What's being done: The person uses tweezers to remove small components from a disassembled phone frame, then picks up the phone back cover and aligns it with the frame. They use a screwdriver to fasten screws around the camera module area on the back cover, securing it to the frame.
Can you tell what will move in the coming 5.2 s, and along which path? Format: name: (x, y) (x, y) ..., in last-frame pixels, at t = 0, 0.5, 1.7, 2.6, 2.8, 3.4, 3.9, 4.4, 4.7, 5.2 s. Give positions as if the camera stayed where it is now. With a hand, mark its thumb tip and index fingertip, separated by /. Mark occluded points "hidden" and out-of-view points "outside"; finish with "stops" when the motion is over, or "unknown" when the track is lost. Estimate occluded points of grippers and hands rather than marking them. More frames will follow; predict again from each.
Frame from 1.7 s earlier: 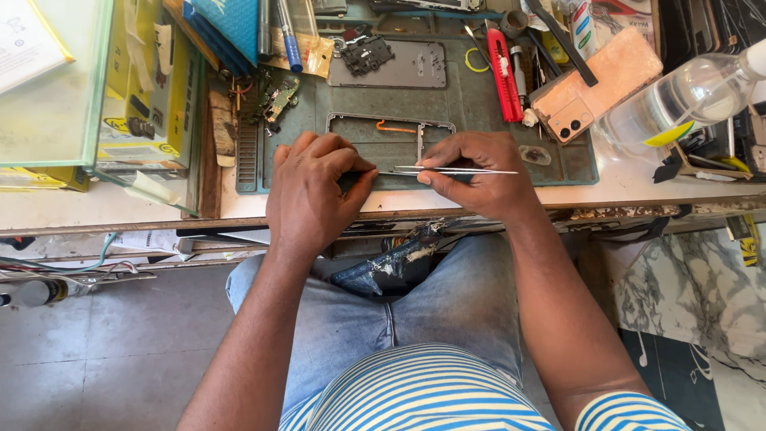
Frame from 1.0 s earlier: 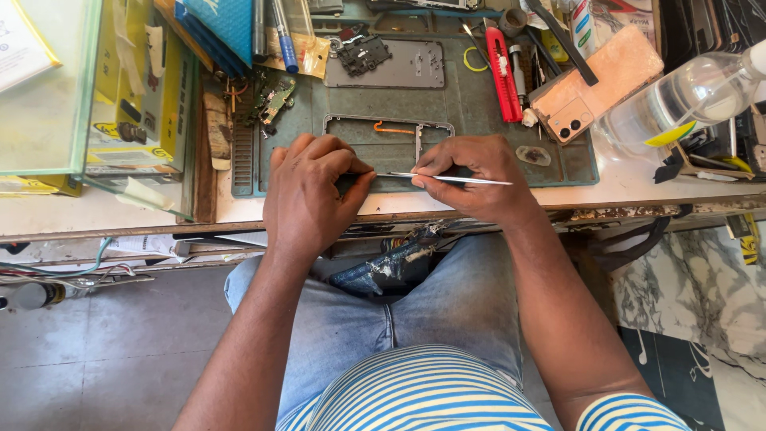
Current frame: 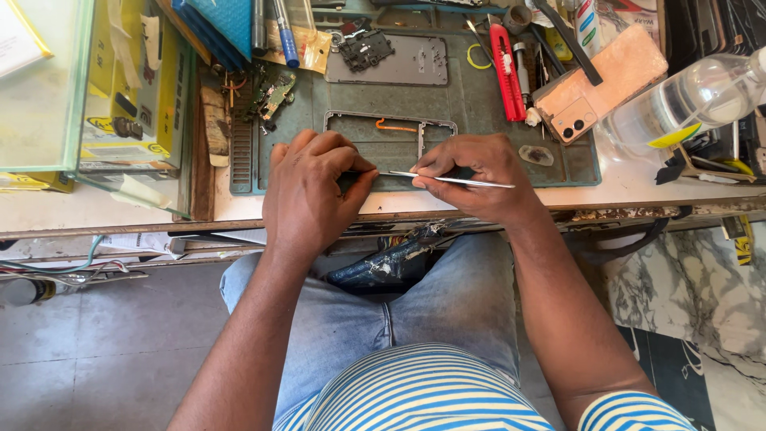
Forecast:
metal tweezers: (452, 180) (451, 173) (445, 178) (444, 181) (451, 175) (456, 186) (468, 188) (460, 193) (468, 164) (517, 112)
left hand: (372, 174)/(364, 173) (368, 174)/(362, 169) (362, 176)/(360, 169) (366, 175)/(362, 170) (366, 175)/(363, 164) (385, 190)/(377, 191) (378, 218)/(365, 224) (399, 229)/(385, 236) (392, 222)/(384, 220) (349, 126)/(334, 109)
right hand: (419, 185)/(434, 177) (420, 177)/(432, 167) (409, 181)/(424, 172) (411, 183)/(425, 176) (418, 179)/(427, 168) (423, 206)/(424, 190) (448, 215)/(452, 197) (440, 222)/(443, 203) (448, 180)/(447, 166) (515, 102)/(495, 96)

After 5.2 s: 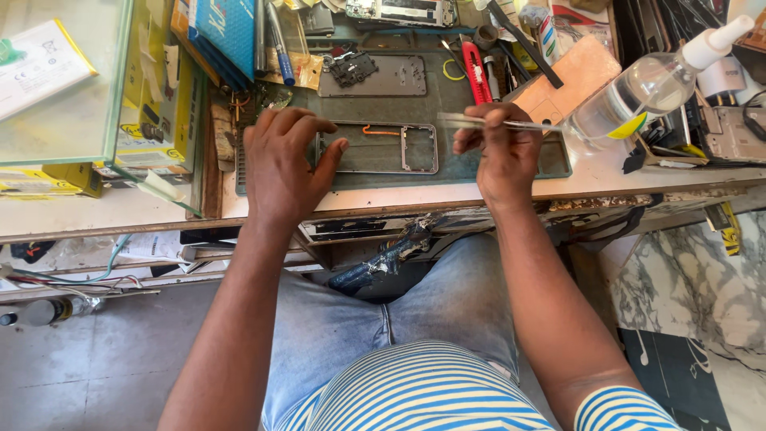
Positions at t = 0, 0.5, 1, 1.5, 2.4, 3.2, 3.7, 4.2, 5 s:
metal tweezers: (497, 123) (486, 121) (411, 37) (381, 48) (409, 21) (459, 21) (420, 39) (426, 95) (402, 62)
gray phone back cover: (372, 75) (372, 75) (372, 75) (372, 75) (372, 75) (372, 75) (372, 75) (380, 88) (384, 89)
black motherboard cover plate: (352, 68) (352, 68) (352, 68) (353, 69) (369, 56) (343, 131) (341, 135) stops
left hand: (344, 144)/(330, 129) (350, 149)/(331, 130) (355, 149)/(335, 126) (362, 159)/(337, 125) (362, 152)/(337, 125) (323, 126)/(314, 136) stops
right hand: (494, 115)/(477, 110) (490, 101)/(467, 119) (381, 57)/(382, 44) (358, 86)/(369, 42) (380, 62)/(390, 43) (432, 27)/(429, 28) (393, 51)/(397, 38) (408, 105)/(395, 91) (396, 112)/(384, 57)

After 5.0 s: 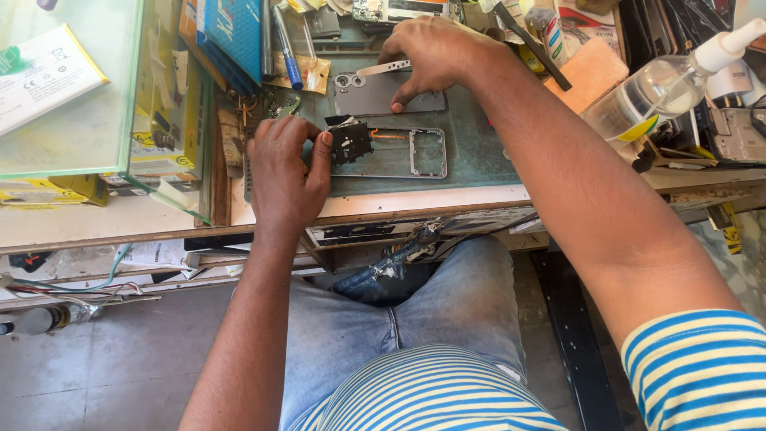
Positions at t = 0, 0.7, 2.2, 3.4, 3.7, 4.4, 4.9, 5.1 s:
metal tweezers: (402, 65) (403, 59) (404, 52) (423, 20) (437, 15) (395, 67) (409, 44) (427, 38)
gray phone back cover: (389, 92) (391, 92) (389, 89) (394, 62) (400, 57) (375, 124) (359, 125) (355, 127)
black motherboard cover plate: (348, 141) (348, 141) (346, 142) (343, 139) (343, 139) (343, 131) (333, 132) (332, 129)
left hand: (329, 132)/(316, 143) (327, 133)/(316, 145) (326, 132)/(315, 146) (323, 132)/(313, 145) (323, 131)/(312, 144) (321, 125)/(313, 131) (308, 124)/(305, 134) (305, 123)/(303, 134)
right hand: (397, 115)/(384, 60) (399, 123)/(394, 55) (395, 119)/(382, 49) (397, 43)/(399, 32) (406, 33)/(405, 23) (376, 101)/(372, 89) (386, 79)/(373, 63) (400, 65)/(391, 57)

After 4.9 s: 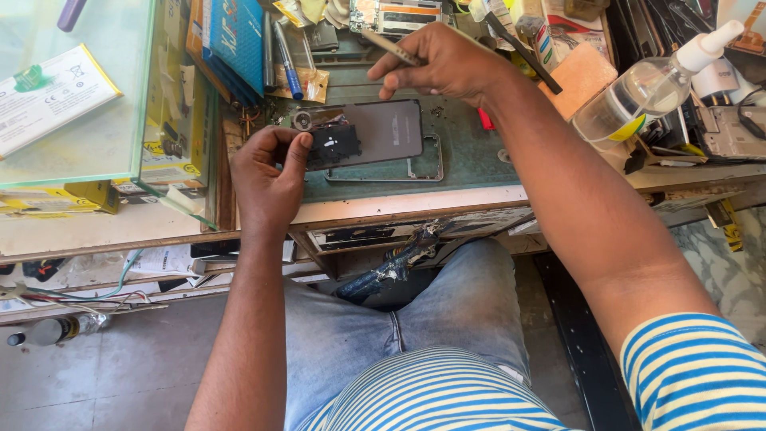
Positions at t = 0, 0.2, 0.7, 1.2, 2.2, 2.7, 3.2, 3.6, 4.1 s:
metal tweezers: (405, 55) (422, 49) (388, 35) (417, 77) (423, 141) (427, 120) (435, 31) (422, 29) (360, 87)
gray phone frame with orange cable: (384, 163) (384, 163) (384, 163) (384, 163) (384, 163) (380, 165) (382, 79) (376, 76) (374, 77)
gray phone back cover: (358, 134) (354, 136) (354, 142) (341, 118) (329, 116) (325, 112) (322, 112) (329, 123) (341, 142)
black motherboard cover plate: (333, 141) (332, 138) (334, 142) (308, 129) (289, 120) (280, 117) (276, 118) (289, 125) (317, 138)
left hand: (309, 134)/(306, 144) (306, 134)/(304, 144) (311, 135)/(307, 146) (279, 126)/(281, 140) (254, 125)/(263, 135) (246, 124)/(257, 136) (246, 123)/(255, 136) (258, 127)/(265, 136) (289, 132)/(291, 145)
right hand: (383, 89)/(371, 75) (396, 75)/(388, 68) (351, 58)/(352, 56) (404, 111)/(403, 97) (416, 199)/(413, 153) (411, 143)/(404, 129) (407, 57)/(407, 43) (392, 49)/(389, 38) (341, 120)/(344, 102)

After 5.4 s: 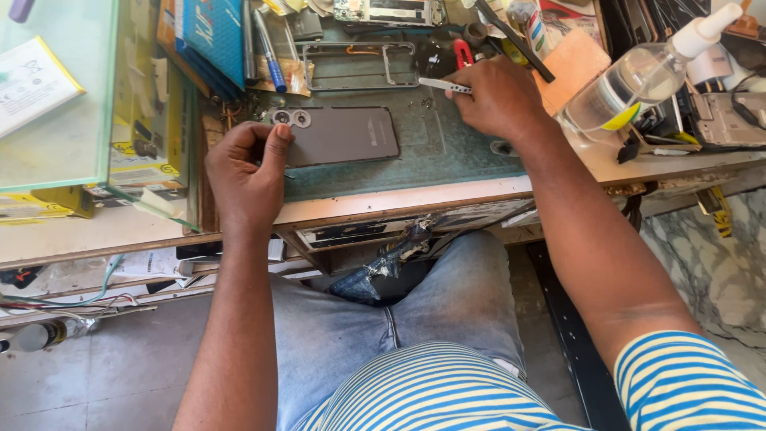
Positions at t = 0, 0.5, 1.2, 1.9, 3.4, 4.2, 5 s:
metal tweezers: (460, 89) (463, 90) (441, 93) (444, 88) (452, 100) (450, 101) (438, 127)
gray phone back cover: (334, 135) (335, 135) (334, 135) (341, 131) (370, 130) (372, 138) (372, 166)
left hand: (287, 126)/(287, 139) (287, 125)/(289, 138) (287, 124)/(289, 135) (288, 139)/(296, 134) (307, 141)/(293, 102) (310, 141)/(308, 111) (318, 130)/(308, 121)
right hand: (450, 94)/(447, 85) (440, 108)/(441, 94) (422, 108)/(436, 104) (424, 91)/(431, 89) (428, 110)/(434, 122) (429, 111)/(437, 127) (419, 139)/(417, 128)

